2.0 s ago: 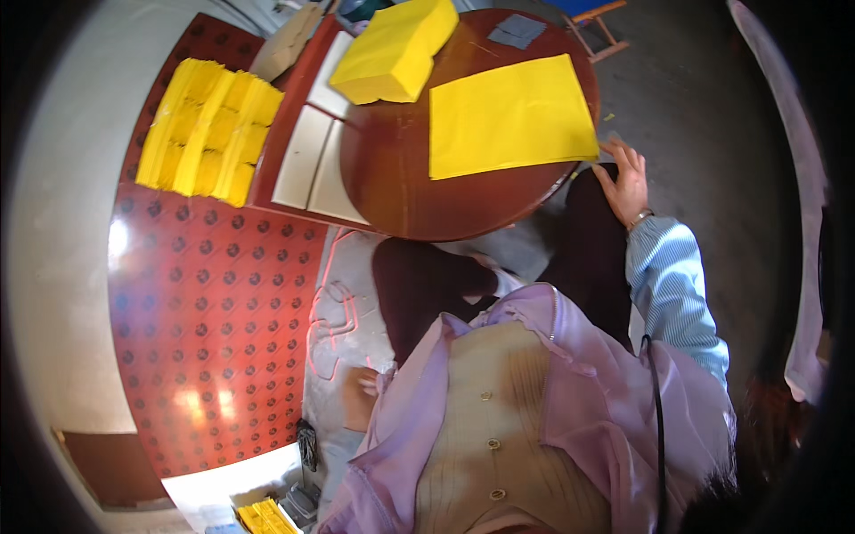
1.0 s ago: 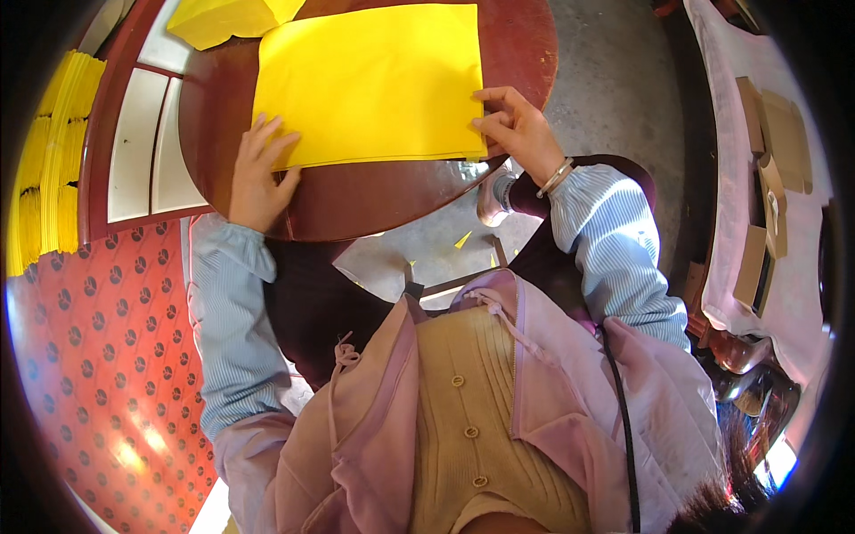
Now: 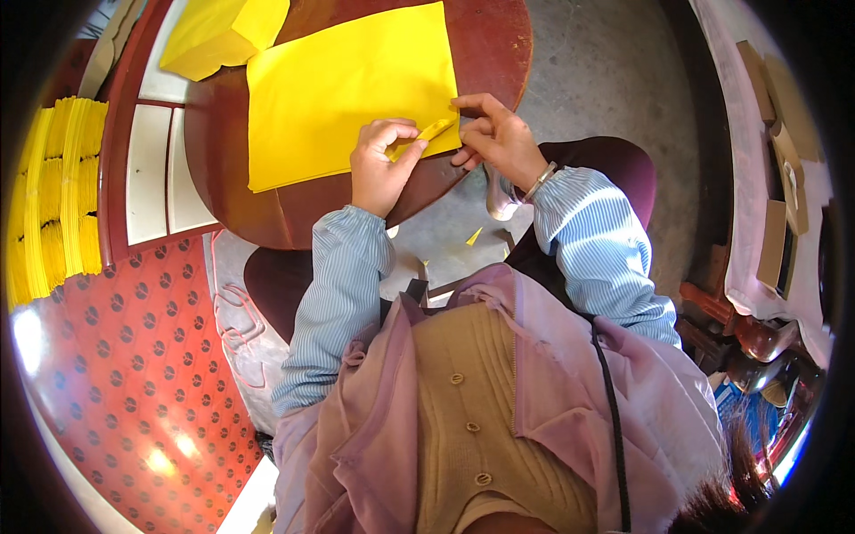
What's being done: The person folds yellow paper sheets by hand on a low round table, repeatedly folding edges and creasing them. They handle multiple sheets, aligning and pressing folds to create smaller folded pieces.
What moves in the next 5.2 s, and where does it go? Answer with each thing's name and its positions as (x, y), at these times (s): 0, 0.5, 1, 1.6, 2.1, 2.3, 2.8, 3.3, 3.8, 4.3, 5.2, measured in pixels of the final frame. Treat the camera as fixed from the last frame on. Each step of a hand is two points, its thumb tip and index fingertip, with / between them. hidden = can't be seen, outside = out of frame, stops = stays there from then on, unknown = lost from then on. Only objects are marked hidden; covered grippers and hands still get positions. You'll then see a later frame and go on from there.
thin stack of large yellow paper sheets: (351, 96) (352, 94) (353, 94) (347, 94) (356, 96) (365, 96) (358, 96) (380, 75) (385, 68) (388, 84) (387, 91)
small yellow paper scrap: hidden hidden (498, 80) (445, 37) hidden hidden hidden hidden hidden hidden hidden
left hand: (422, 144)/(414, 135) (420, 139)/(412, 131) (424, 142)/(415, 133) (442, 163)/(434, 144) (469, 186)/(463, 152) (480, 186)/(480, 154) (357, 144)/(329, 112) (358, 105)/(335, 78) (440, 113)/(448, 104) (428, 144)/(442, 133) (425, 156)/(438, 145)
right hand: (463, 133)/(455, 108) (456, 119)/(454, 100) (508, 79)/(500, 74) (447, 34)/(456, 34) outside outside (445, 82)/(430, 55) (489, 102)/(473, 87) (504, 133)/(490, 120) (500, 149)/(482, 139) (481, 168)/(466, 157)

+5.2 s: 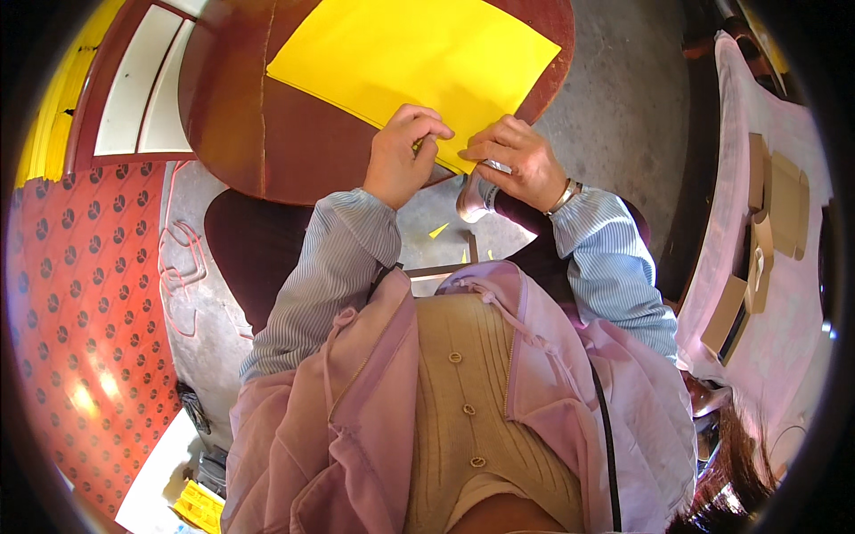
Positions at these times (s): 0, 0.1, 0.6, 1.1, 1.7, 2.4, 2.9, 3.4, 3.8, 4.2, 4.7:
left hand: (428, 139)/(446, 133) (428, 140)/(445, 134) (432, 139)/(446, 132) (447, 137)/(441, 129) (440, 146)/(443, 132) (446, 134)/(441, 127) (438, 144)/(441, 132) stops
right hand: (480, 168)/(471, 153) (479, 168)/(471, 155) (474, 152)/(474, 141) stops

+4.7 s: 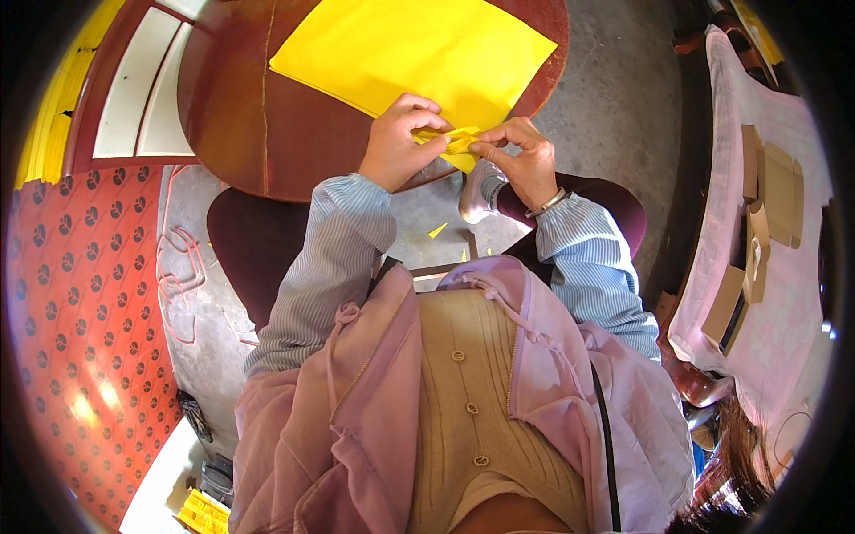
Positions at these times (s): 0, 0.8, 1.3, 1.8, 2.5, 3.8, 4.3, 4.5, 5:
left hand: (443, 138)/(441, 127) (440, 136)/(439, 126) (453, 153)/(451, 142) (454, 153)/(451, 141) (456, 135)/(446, 128) (452, 136)/(446, 128) stops
right hand: (474, 150)/(482, 139) (474, 149)/(480, 140) (507, 18)/(504, 8) outside (485, 162)/(480, 147) (477, 155)/(482, 144) stops

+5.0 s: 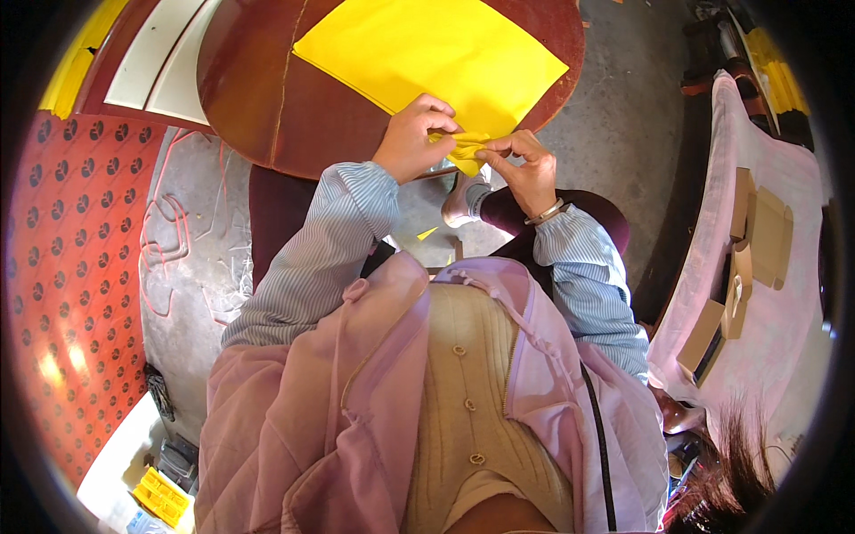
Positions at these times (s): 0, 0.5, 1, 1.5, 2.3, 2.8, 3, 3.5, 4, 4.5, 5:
right hand: (482, 156)/(489, 148) (480, 157)/(488, 146) (479, 156)/(487, 147) (481, 157)/(487, 147) (480, 157)/(488, 148) (478, 156)/(489, 145) (479, 160)/(487, 146) (482, 158)/(489, 150) (479, 157)/(487, 147) (480, 157)/(487, 150) (507, 113)/(510, 109)

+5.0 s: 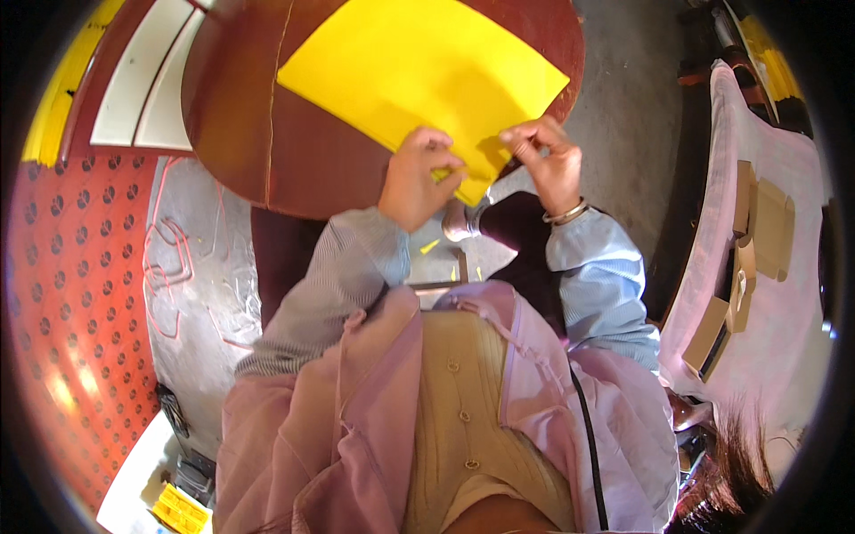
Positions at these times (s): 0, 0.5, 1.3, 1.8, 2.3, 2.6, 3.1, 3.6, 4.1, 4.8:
left hand: (459, 177)/(455, 167) (457, 193)/(458, 182) (461, 167)/(450, 156) (457, 164)/(450, 154) (452, 167)/(450, 157) (457, 169)/(452, 155) (454, 165)/(451, 154) stops
right hand: (507, 134)/(510, 129) outside (486, 201)/(483, 189) (480, 194)/(480, 184) (479, 185)/(484, 176) (477, 183)/(486, 172) (478, 181)/(487, 172) stops

